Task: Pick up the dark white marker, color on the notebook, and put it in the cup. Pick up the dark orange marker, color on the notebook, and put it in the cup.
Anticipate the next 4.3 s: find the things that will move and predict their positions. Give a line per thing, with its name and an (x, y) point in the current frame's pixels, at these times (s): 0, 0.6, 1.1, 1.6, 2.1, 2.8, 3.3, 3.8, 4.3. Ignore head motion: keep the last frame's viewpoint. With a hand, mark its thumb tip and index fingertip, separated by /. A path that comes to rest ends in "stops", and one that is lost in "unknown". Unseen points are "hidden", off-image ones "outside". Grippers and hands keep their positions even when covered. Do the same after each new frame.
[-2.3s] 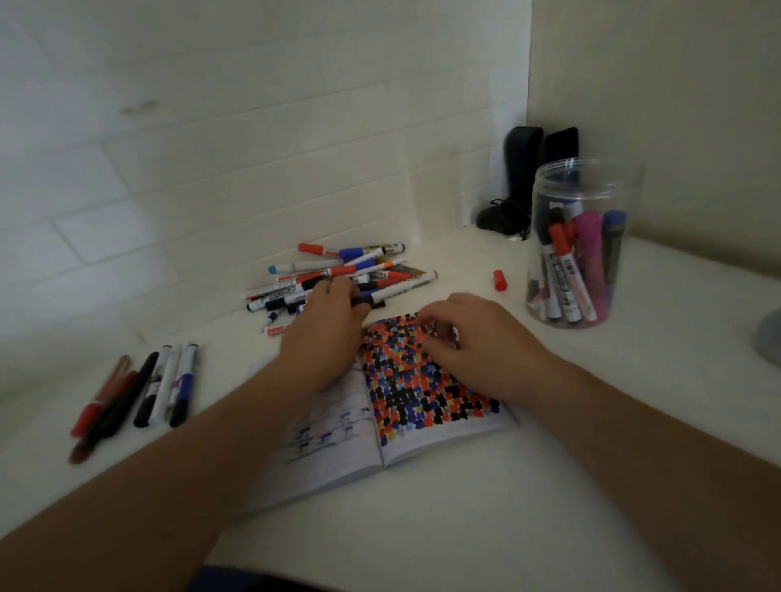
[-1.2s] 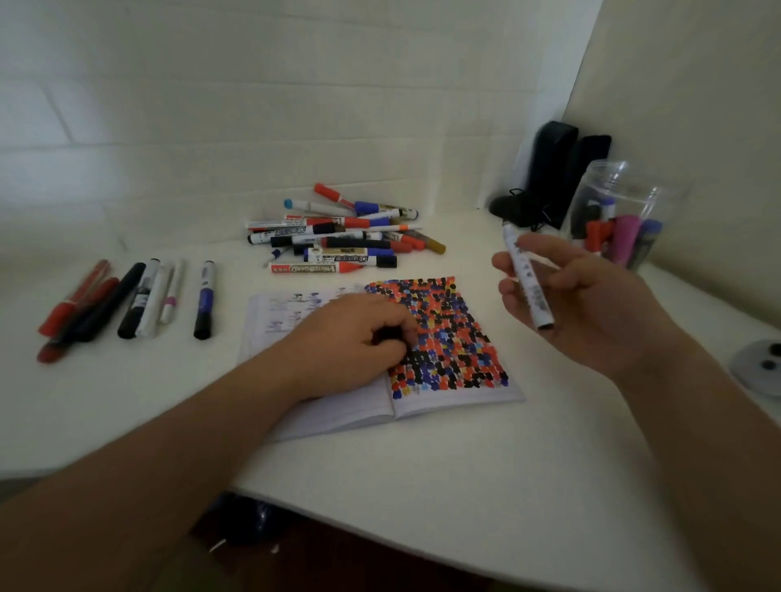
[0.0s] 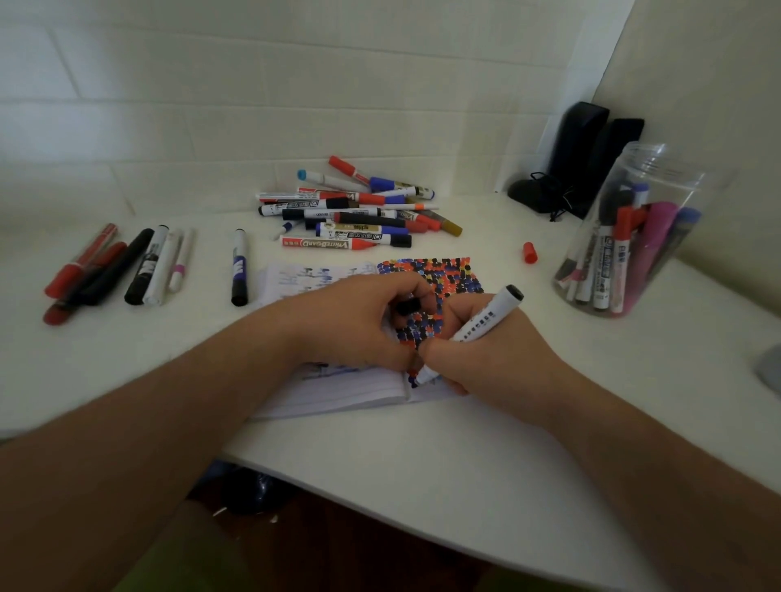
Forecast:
white marker with black cap: (470, 333) (472, 332) (474, 328) (538, 272) (460, 292) (444, 289) (330, 247) hidden hidden
orange-red whiteboard marker: (327, 243) (327, 243) (327, 243) (327, 243) (327, 243) (327, 243) (327, 243) (327, 243) (354, 237)
left hand: (424, 364)/(438, 310) (426, 362)/(438, 310) (423, 362)/(434, 312) (399, 288)/(418, 284) (395, 303)/(414, 292) (393, 292)/(412, 288) (305, 255)/(304, 248) (225, 265)/(214, 268) (319, 234)/(320, 219)
right hand: (426, 348)/(450, 354) (426, 350)/(457, 351) (429, 345)/(455, 350) (481, 269)/(508, 281) (494, 278)/(461, 282) (457, 277)/(452, 285) (472, 277)/(461, 265) (464, 276)/(453, 284) (471, 270)/(457, 279)

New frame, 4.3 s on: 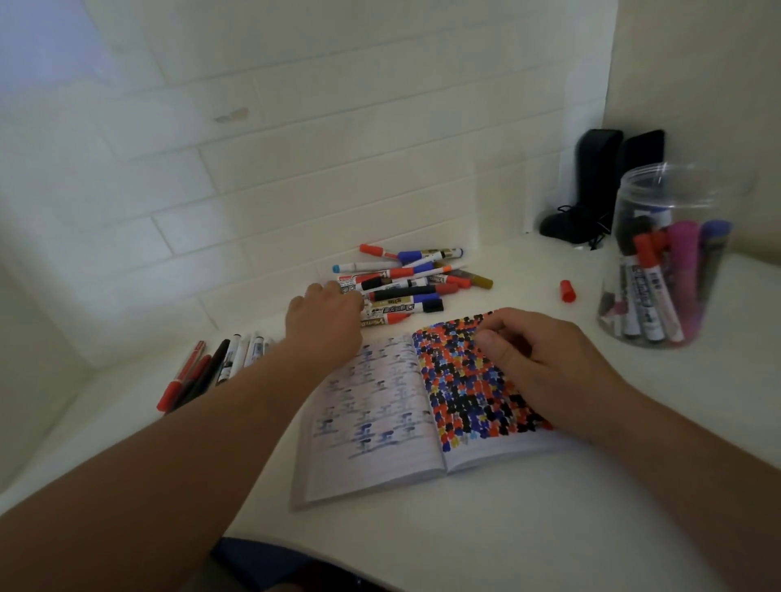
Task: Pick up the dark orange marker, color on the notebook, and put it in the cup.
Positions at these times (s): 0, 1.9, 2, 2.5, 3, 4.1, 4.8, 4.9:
orange-red whiteboard marker: (376, 320) (623, 273) (617, 274) (535, 376) (506, 396) (505, 397) (514, 377) (528, 347)
orange-red marker cap: (567, 290) (530, 266) (495, 270) (439, 364) (445, 365) (446, 366) (442, 362) (433, 352)
left hand: (354, 317)/(355, 304) (541, 259)/(538, 262) (493, 268)/(504, 274) (458, 418)/(461, 359) (460, 431)/(465, 357) (459, 429)/(465, 355) (457, 407)/(461, 352) (421, 347)/(442, 330)
right hand: (483, 332)/(475, 342) (608, 238)/(585, 242) (617, 234)/(581, 242) (486, 404)/(507, 400) (469, 411)/(490, 417) (469, 411)/(490, 417) (462, 401)/(495, 400) (477, 360)/(506, 357)

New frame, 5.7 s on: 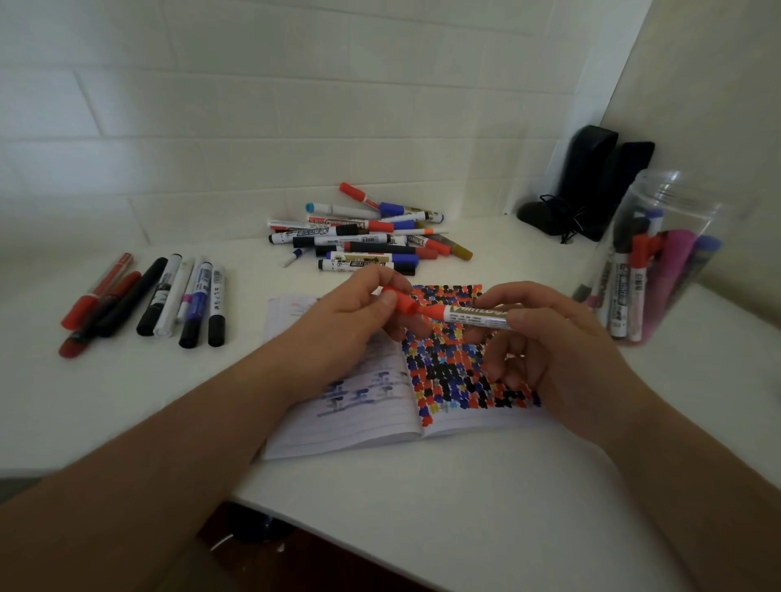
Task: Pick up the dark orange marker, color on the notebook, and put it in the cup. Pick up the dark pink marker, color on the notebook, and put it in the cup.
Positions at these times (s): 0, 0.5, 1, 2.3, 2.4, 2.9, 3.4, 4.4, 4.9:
orange-red whiteboard marker: (473, 316) (469, 317) (456, 340) hidden hidden hidden hidden hidden hidden
orange-red marker cap: (400, 302) (414, 310) (417, 319) hidden hidden hidden hidden hidden hidden
clear plastic jar of markers: (652, 256) (652, 256) (652, 256) (652, 256) (652, 256) (614, 211) (602, 204) (652, 263) (641, 269)
left hand: (390, 292)/(411, 296) (402, 308)/(416, 305) (413, 327)/(427, 302) (425, 305)/(434, 297) stops
right hand: (506, 321)/(479, 306) (486, 318)/(470, 309) (462, 353)/(472, 342) (719, 167)/(707, 207) (675, 182)/(725, 126) (592, 224)/(608, 99) (591, 254)/(607, 119) (675, 213)/(657, 146) (687, 235)/(629, 163)

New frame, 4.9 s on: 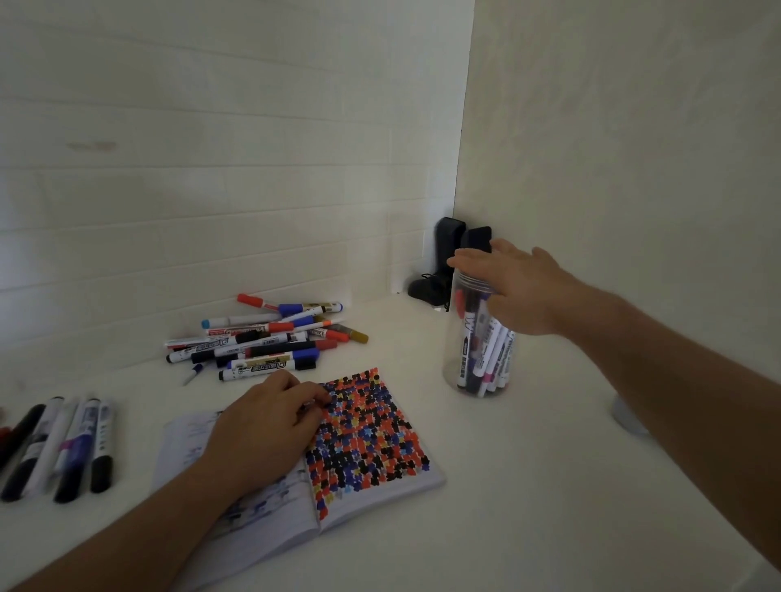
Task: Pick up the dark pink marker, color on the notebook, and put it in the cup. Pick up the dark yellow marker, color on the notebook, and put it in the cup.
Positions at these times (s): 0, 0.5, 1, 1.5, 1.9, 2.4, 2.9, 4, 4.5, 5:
white marker with black cap and black end: (267, 370) (269, 366) (306, 329) (390, 391) (381, 390) (413, 388) (384, 432) (384, 440) (385, 439) (388, 427)
left hand: (321, 396)/(331, 385) (255, 362)/(268, 347) (293, 335)/(288, 328) (331, 376)/(336, 374) (355, 411)/(351, 412) (321, 439)/(317, 402) (339, 474)/(348, 397) (339, 474)/(349, 396) (337, 474)/(349, 394) (337, 454)/(349, 392)
right hand: (502, 304)/(453, 257) (388, 363)/(369, 328) (367, 370)/(357, 334) (352, 381)/(345, 394) (339, 388)/(361, 400) (364, 408)/(371, 409) (328, 480)/(350, 467) (334, 477)/(366, 469) (334, 478)/(366, 469) (338, 461)/(367, 457)

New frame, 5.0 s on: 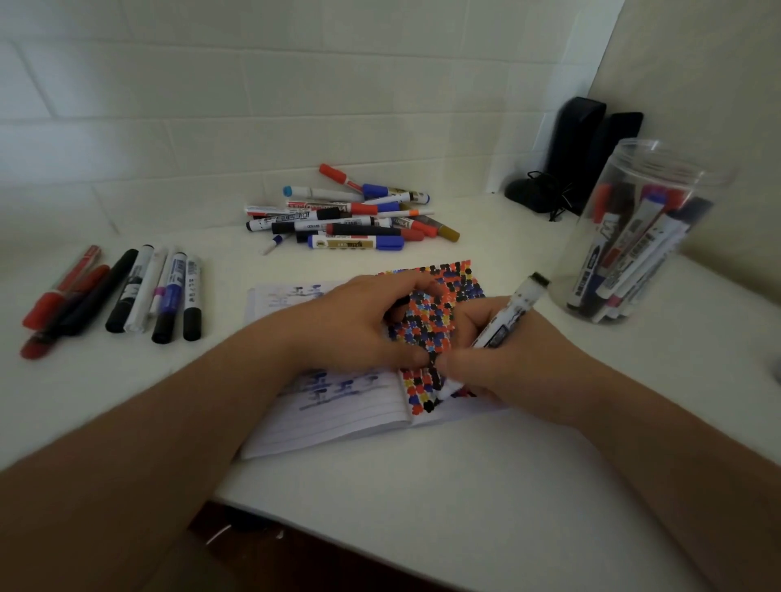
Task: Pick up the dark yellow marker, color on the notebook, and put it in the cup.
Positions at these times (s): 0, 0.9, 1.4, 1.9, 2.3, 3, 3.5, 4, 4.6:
white marker with black cap and black end: (493, 334) (463, 297) (442, 292) (505, 299) outside (684, 183) (625, 255) stops
white marker with blue cap: (355, 243) (355, 243) (355, 243) (355, 243) (355, 243) (355, 243) (369, 240) (367, 243) (457, 247)
black marker with red cap: (373, 231) (373, 231) (373, 231) (373, 231) (373, 231) (373, 231) (373, 231) (389, 233) hidden
left hand: (429, 352)/(448, 288) (409, 309)/(418, 294) (391, 260)/(398, 284) (410, 272)/(423, 267) (398, 296)/(409, 293) (399, 301)/(409, 298) (366, 248)/(365, 229) (376, 236)/(368, 236) (436, 276)/(451, 243)
right hand: (434, 359)/(471, 362) (485, 280)/(450, 284) (461, 288)/(448, 289) (487, 279)/(489, 192) outside (689, 147)/(674, 157) (445, 284)/(434, 275) (451, 281)/(440, 274) (460, 246)/(444, 237)

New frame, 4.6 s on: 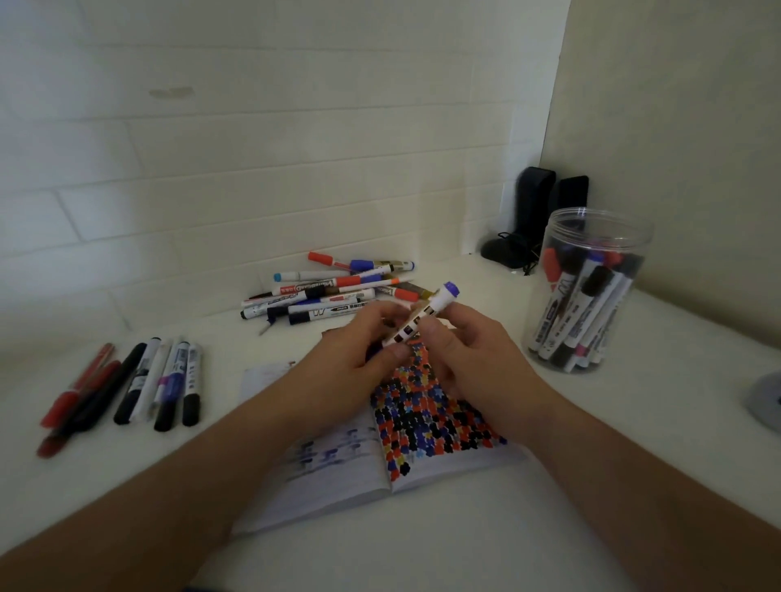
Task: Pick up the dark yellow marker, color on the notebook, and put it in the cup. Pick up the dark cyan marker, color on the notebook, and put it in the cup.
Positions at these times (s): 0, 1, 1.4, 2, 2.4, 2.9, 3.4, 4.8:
white marker with blue cap: (417, 320) (471, 332) (474, 391) (457, 411) (464, 408) (463, 409) (463, 407) (435, 365)
left hand: (406, 345)/(415, 314) (405, 377)/(400, 331) (415, 438)/(410, 401) (417, 435)/(418, 397) (418, 435)/(418, 399) (417, 434)/(417, 398) (417, 437)/(417, 398) (397, 383)/(403, 351)
right hand: (421, 318)/(407, 311) (475, 319)/(456, 312) (428, 422)/(440, 414) (418, 432)/(445, 430) (426, 429)/(450, 426) (424, 430)/(449, 428) (425, 426)/(451, 425) (462, 356)/(452, 361)

